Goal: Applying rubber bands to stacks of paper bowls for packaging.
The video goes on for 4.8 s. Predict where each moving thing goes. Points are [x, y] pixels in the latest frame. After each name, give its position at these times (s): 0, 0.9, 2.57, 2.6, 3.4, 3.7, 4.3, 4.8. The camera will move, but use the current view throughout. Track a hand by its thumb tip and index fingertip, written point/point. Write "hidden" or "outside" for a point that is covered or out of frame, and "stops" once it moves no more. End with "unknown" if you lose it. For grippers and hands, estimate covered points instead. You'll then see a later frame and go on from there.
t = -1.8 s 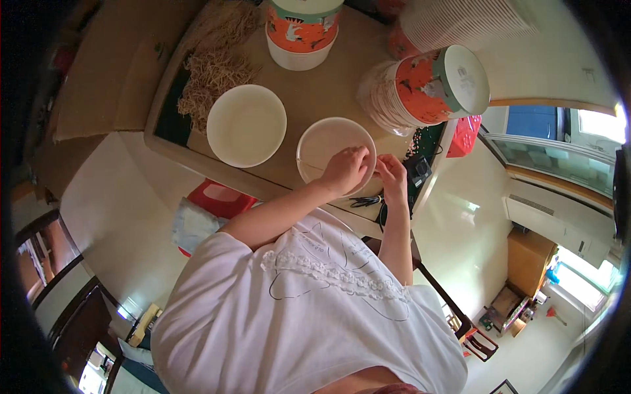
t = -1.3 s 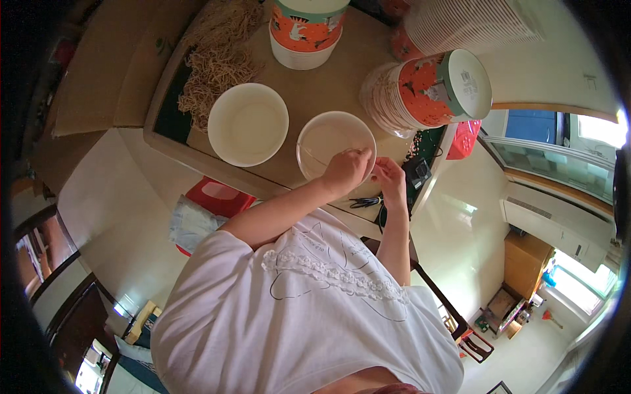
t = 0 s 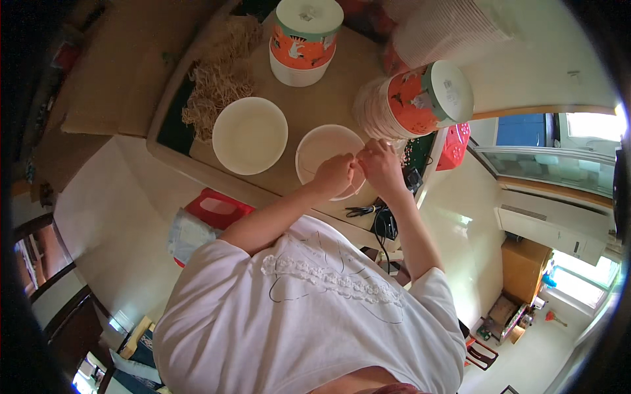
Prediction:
left hand: [350, 168]/[350, 165] [355, 182]/[351, 177] [356, 157]/[360, 159] [356, 158]/[359, 160] [352, 160]/[354, 164] [351, 161]/[352, 163] [346, 158]/[345, 160] [349, 152]/[347, 161]

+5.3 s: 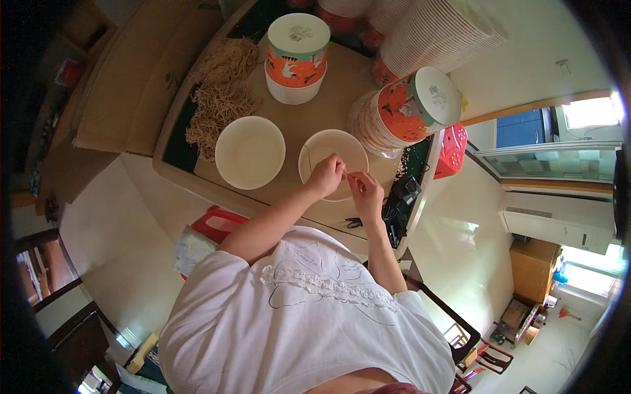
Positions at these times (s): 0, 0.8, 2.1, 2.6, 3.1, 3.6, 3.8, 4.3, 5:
orange and green paper bowl: [333, 164] [330, 161] [323, 185] [332, 198] [335, 192] [332, 200] [331, 199] [331, 204] [366, 183]
tan twine string: [346, 174] [347, 174] [349, 190] [343, 187] [339, 177] [354, 173] [355, 168] [364, 171] [383, 179]
left hand: [343, 165]/[341, 169] [347, 166]/[341, 169] [337, 197]/[333, 197] [305, 205]/[296, 179] [305, 187]/[301, 183] [312, 188]/[308, 185] [314, 182]/[309, 183] [307, 180]/[308, 185] [331, 186]/[333, 183]
right hand: [352, 180]/[353, 177] [351, 178]/[351, 175] [364, 185]/[365, 185] [368, 193]/[371, 195] [373, 183]/[374, 184] [375, 169]/[377, 164] [366, 167]/[366, 163] [363, 191]/[363, 189] [416, 201]/[417, 183]

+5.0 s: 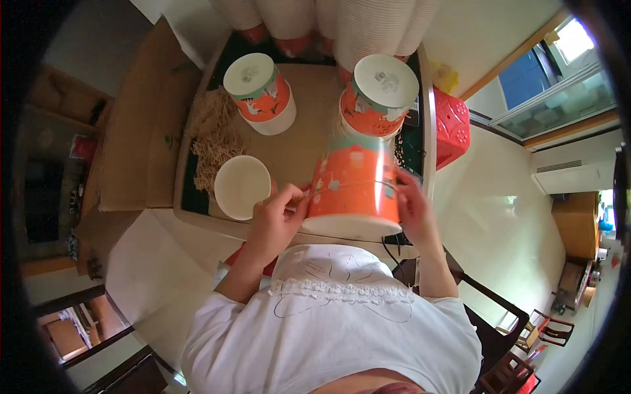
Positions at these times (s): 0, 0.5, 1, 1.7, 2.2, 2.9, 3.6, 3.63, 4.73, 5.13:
orange and green paper bowl: [354, 189] [406, 58] [382, 93] stops
orange and green paper bowl: [244, 187] [244, 187] [244, 187] [266, 193] [273, 188] [275, 182] [294, 180] [295, 180] [307, 179] [307, 179]
left hand: [303, 201]/[304, 199] [345, 69]/[355, 42] [340, 126]/[346, 117] [244, 202]/[235, 190] [251, 201]/[247, 189] [251, 192]/[247, 180] [267, 190]/[266, 181] [268, 190]/[266, 180] [242, 173]/[242, 170] [235, 155]/[233, 155]
right hand: [401, 195]/[395, 176] [442, 88]/[452, 62] [411, 122]/[416, 106] [343, 207]/[336, 204] [356, 180]/[356, 175] [380, 180]/[387, 164] [376, 187]/[380, 186] [378, 181]/[381, 181] [373, 180]/[370, 171] [380, 193]/[376, 186]

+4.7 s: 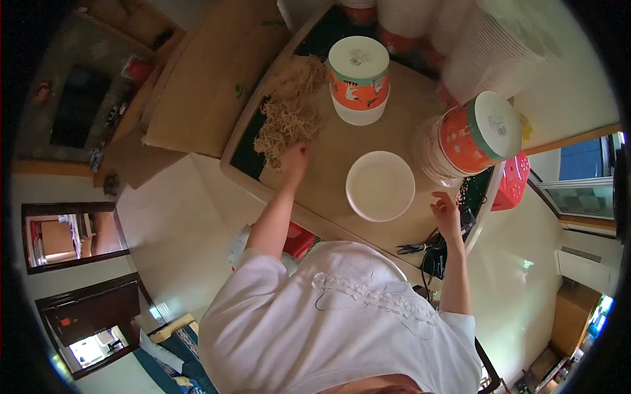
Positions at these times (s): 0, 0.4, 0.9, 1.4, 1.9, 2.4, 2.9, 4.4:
tan twine string: hidden hidden [316, 132] [277, 111] [245, 102] [374, 223] [376, 237] [399, 232]
left hand: [305, 150]/[306, 147] [306, 130]/[303, 129] [311, 134]/[309, 136] [258, 103]/[256, 107] [184, 82]/[187, 82] [372, 219]/[370, 215] [373, 233]/[368, 218] [382, 255]/[376, 267]
right hand: [433, 205]/[434, 196] [435, 220]/[434, 212] [427, 227]/[425, 220] [424, 223]/[421, 216] [426, 223]/[424, 215] [364, 237]/[374, 204] [379, 244]/[382, 236] [390, 263]/[391, 260]

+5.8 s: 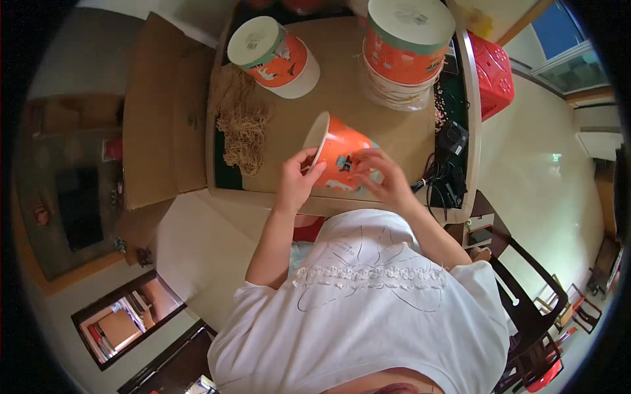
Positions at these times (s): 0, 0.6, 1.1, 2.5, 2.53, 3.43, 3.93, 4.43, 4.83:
orange and green paper bowl: [340, 153] [339, 165] [342, 178] [377, 131] [376, 131] [358, 143] [359, 138] [360, 148] [370, 149]
tan twine string: [379, 146] [375, 132] [371, 134] [402, 152] [403, 152] [390, 156] [386, 169] [366, 178] [381, 153]
left hand: [323, 164]/[323, 153] [333, 179]/[339, 157] [331, 190]/[338, 160] [397, 154]/[398, 143] [396, 154]/[397, 142] [385, 160]/[391, 153] [380, 148]/[380, 149] stops
right hand: [360, 180]/[360, 175] [358, 175]/[358, 169] [354, 163]/[355, 161] [406, 156]/[410, 153] [404, 154]/[409, 151] [395, 156]/[395, 149] [393, 173]/[394, 164] [367, 150]/[366, 143] [387, 156]/[391, 155]

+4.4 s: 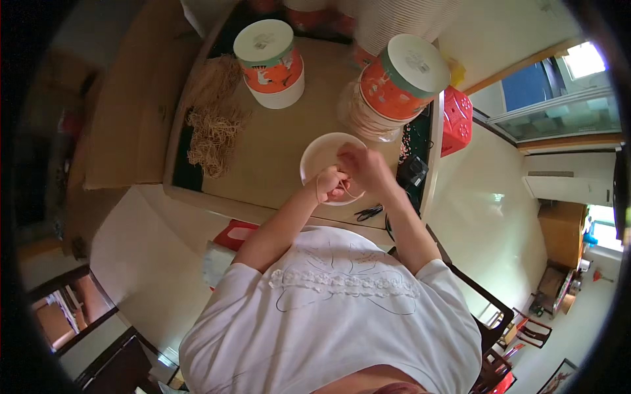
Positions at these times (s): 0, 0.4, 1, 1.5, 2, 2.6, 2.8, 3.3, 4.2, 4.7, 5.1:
tan twine string: [332, 197] [351, 176] [353, 181] [356, 181] [358, 178] [355, 177] [355, 177] [357, 183] stops
left hand: [347, 173]/[349, 174] [347, 170]/[349, 170] [356, 189]/[351, 186] [351, 186]/[354, 183] [356, 189]/[360, 185] [348, 176]/[350, 178] [348, 177]/[350, 178] [351, 184]/[353, 183] stops
right hand: [345, 170]/[345, 164] [357, 179]/[361, 178] [360, 179]/[361, 178] [363, 174]/[362, 172] [362, 179]/[362, 178] [361, 181]/[360, 177] [362, 186]/[359, 177] [359, 186]/[358, 182] stops

